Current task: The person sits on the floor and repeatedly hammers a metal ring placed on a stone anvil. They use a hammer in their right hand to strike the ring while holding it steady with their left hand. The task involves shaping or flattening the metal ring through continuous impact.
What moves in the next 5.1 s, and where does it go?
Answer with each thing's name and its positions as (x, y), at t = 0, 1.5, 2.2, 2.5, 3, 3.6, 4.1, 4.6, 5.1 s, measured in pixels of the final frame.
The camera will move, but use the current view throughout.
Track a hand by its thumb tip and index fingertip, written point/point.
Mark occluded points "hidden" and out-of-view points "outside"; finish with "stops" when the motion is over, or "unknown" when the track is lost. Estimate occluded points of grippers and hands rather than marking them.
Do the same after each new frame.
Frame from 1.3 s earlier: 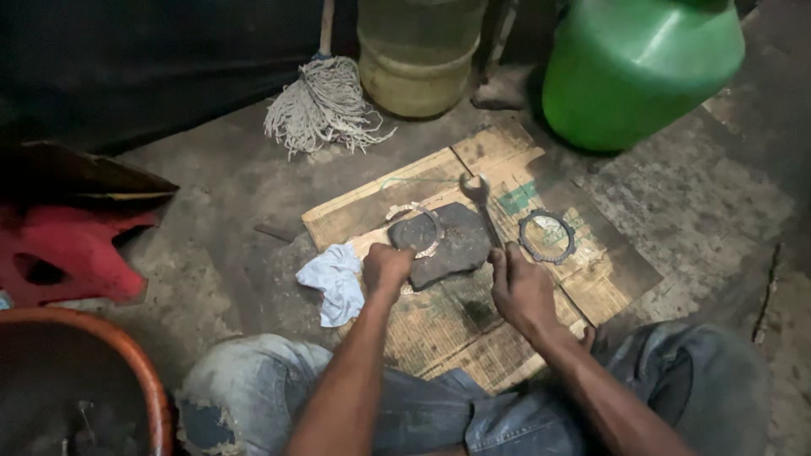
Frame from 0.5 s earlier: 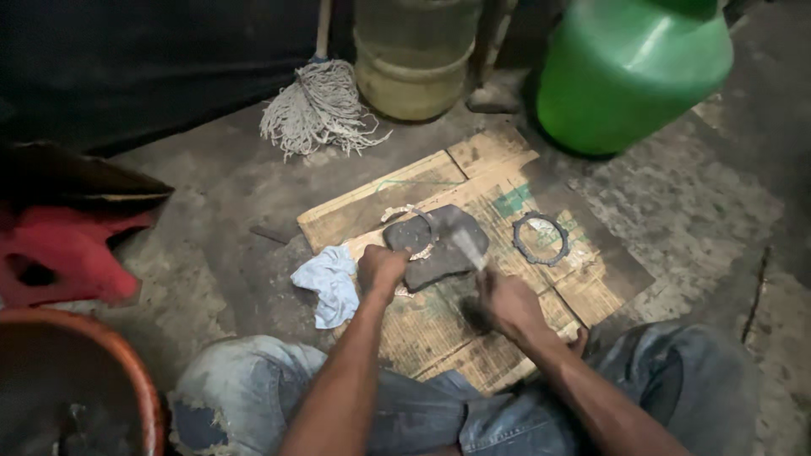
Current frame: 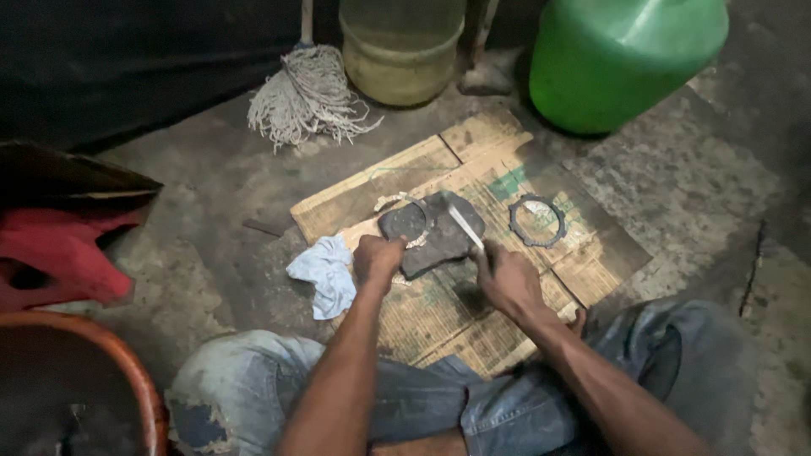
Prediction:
open-ended steel wrench: (465, 227) (465, 237) (483, 207) (471, 226) (471, 215) (465, 227) (460, 234) (458, 238) (464, 234)
right hand: (477, 252)/(482, 249) (471, 259)/(478, 256) (489, 238)/(487, 245) (480, 252)/(486, 252) (478, 244)/(484, 242) (475, 251)/(479, 250) (468, 256)/(476, 255) (471, 260)/(478, 268) (469, 254)/(480, 260)

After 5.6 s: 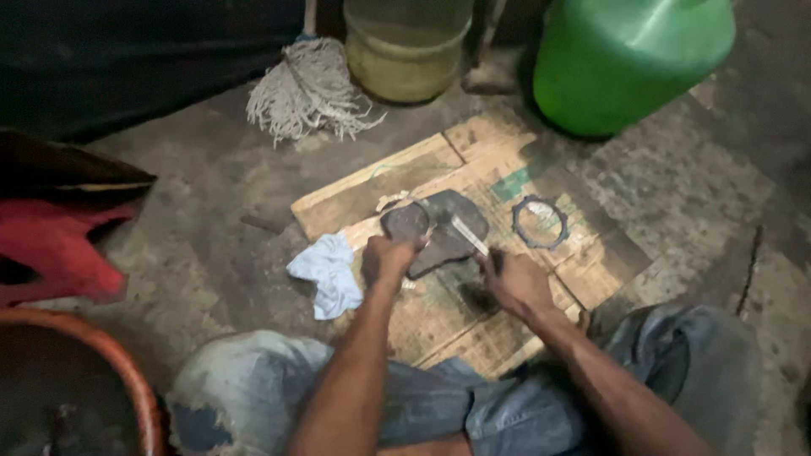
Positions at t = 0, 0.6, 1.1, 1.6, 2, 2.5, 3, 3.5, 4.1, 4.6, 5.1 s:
open-ended steel wrench: (470, 237) (461, 244) (470, 236) (475, 235) (474, 232) (483, 217) (466, 240) (462, 242) (453, 247) (472, 233) (482, 225)
left hand: (424, 242)/(399, 255) (422, 243)/(396, 253) (411, 242)/(392, 250) (402, 248)/(399, 258) (407, 244)/(403, 258) stops
right hand: (481, 259)/(490, 269) (475, 270)/(486, 275) (489, 264)/(494, 263) (490, 260)/(485, 265) (493, 262)/(493, 267) (495, 256)/(490, 263) (476, 261)/(479, 262) (478, 269)/(481, 270) (463, 285)/(476, 278) (481, 259)/(486, 260) (483, 259)/(487, 263)

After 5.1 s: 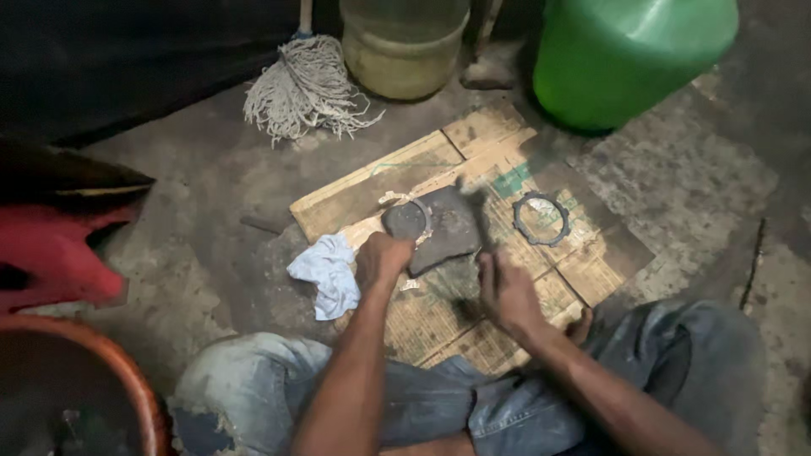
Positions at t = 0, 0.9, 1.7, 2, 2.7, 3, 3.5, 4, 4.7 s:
open-ended steel wrench: (482, 224) (457, 246) (471, 226) (469, 215) (468, 218) (465, 228) (467, 232) (475, 233) (455, 245)
left hand: (410, 245)/(391, 248) (410, 246)/(392, 249) (412, 242)/(391, 253) (412, 245)/(394, 257) (415, 243)/(393, 259) (416, 244)/(396, 259) (416, 244)/(394, 261) (407, 239)/(370, 240) (406, 240)/(378, 239)
right hand: (483, 259)/(487, 262) (473, 271)/(478, 271) (478, 263)/(480, 262) (484, 258)/(484, 260) (480, 256)/(478, 259) (477, 258)/(484, 257) (470, 261)/(479, 256) (489, 259)/(490, 257) (466, 271)/(472, 269)

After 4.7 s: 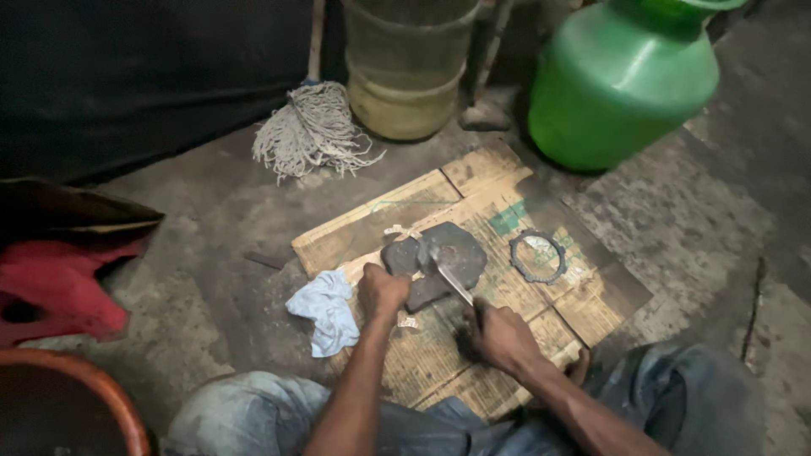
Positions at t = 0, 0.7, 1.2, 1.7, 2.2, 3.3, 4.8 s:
open-ended steel wrench: (454, 282) (477, 256) (449, 282) (472, 251) (455, 277) (452, 289) (458, 282)
left hand: (407, 277)/(379, 274) (411, 275)/(375, 271) (412, 275)/(373, 273) (412, 276)/(371, 274) (412, 275)/(371, 272) (411, 275)/(375, 273) (417, 282)/(401, 297)
right hand: (465, 309)/(472, 306) (483, 295)/(488, 292) (468, 309)/(476, 309) (484, 289)/(487, 295) (463, 308)/(471, 306) (458, 324)/(472, 317) (467, 310)/(473, 311)

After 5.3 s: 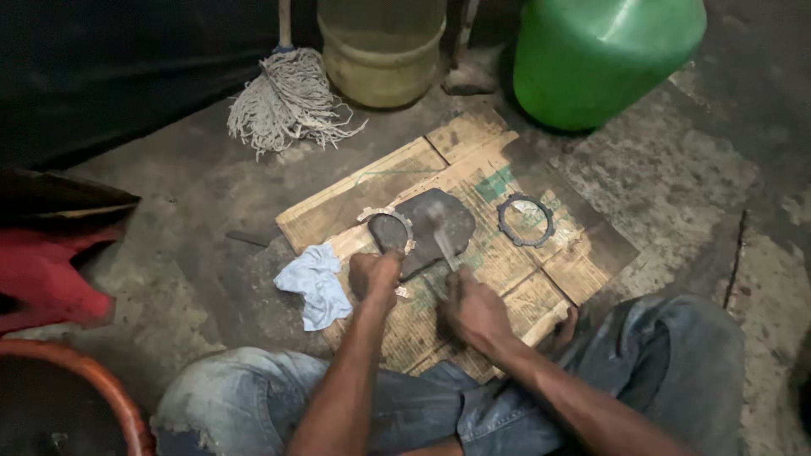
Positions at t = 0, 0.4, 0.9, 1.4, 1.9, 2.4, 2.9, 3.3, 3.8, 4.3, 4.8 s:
open-ended steel wrench: (446, 246) (432, 259) (444, 241) (438, 257) (449, 231) (435, 258) (445, 230) (450, 236) (442, 250) (438, 260) (445, 240)
right hand: (448, 285)/(460, 279) (441, 285)/(450, 288) (454, 273)/(457, 277) (440, 285)/(455, 289) (460, 267)/(463, 271) (445, 284)/(454, 283) (454, 265)/(463, 269) (455, 273)/(462, 269) (449, 277)/(459, 285) (446, 284)/(456, 290) (456, 265)/(459, 276)

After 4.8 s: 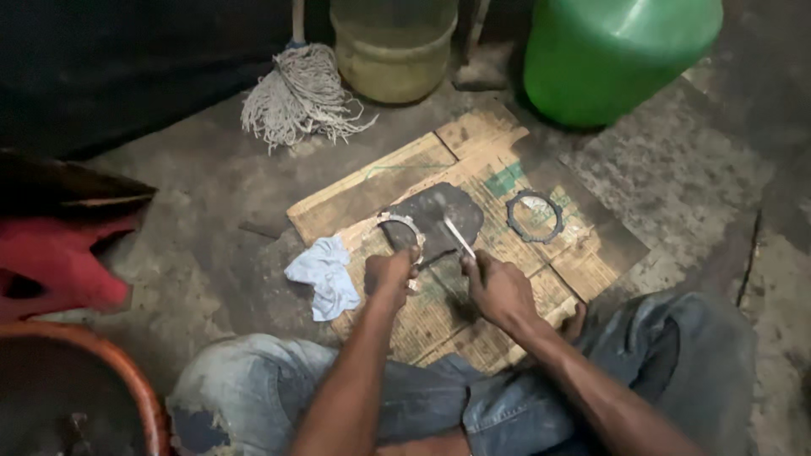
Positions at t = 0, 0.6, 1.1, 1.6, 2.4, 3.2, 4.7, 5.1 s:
open-ended steel wrench: (457, 237) (458, 242) (454, 236) (478, 207) (472, 206) (479, 203) (459, 226) (467, 210)
shiny toothed metal ring: (398, 238) (398, 234) (401, 228) (403, 222) (397, 221) stops
left hand: (417, 250)/(413, 264) (416, 248)/(411, 265) (398, 245)/(381, 250) (395, 237)/(370, 235) (396, 240)/(384, 249) (399, 240)/(374, 249) (399, 242)/(380, 251) (400, 239)/(380, 252)
right hand: (468, 262)/(470, 272) (467, 265)/(475, 273) (479, 259)/(478, 249) (491, 234)/(494, 233) (489, 237)/(490, 240) (492, 241)/(497, 250) (475, 250)/(478, 251) (481, 242)/(482, 248)

